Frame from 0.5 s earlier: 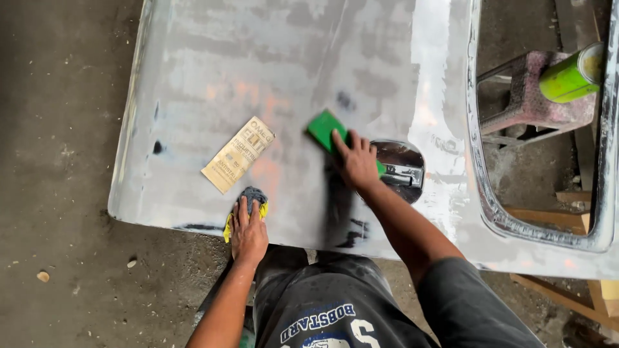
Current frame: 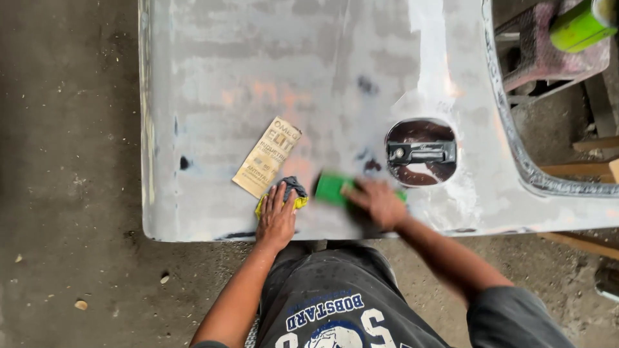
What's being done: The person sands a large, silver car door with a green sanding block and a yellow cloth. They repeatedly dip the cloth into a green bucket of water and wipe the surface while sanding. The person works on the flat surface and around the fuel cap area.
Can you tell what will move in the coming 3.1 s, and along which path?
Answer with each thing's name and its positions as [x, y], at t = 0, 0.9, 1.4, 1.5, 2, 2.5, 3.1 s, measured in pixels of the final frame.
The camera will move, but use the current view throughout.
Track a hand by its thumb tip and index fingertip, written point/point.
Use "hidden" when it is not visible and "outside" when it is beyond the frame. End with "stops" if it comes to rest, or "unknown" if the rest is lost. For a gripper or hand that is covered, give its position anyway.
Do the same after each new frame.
green sanding block: [356, 192] [370, 168] [412, 158] [416, 155] [407, 183] [394, 241] [453, 208]
yellow and gray cloth: [285, 195] [267, 201] [257, 221] [257, 222] [258, 222] [296, 214] [425, 210]
left hand: [294, 212]/[291, 190] [281, 217]/[276, 194] [271, 233]/[264, 214] [272, 234]/[264, 214] [272, 233]/[264, 213] [316, 225]/[308, 205] [420, 207]/[411, 202]
right hand: [361, 204]/[343, 187] [357, 181]/[368, 154] [397, 165]/[412, 141] [399, 162]/[419, 140] [394, 199]/[406, 172] [389, 263]/[379, 235] [468, 227]/[460, 202]

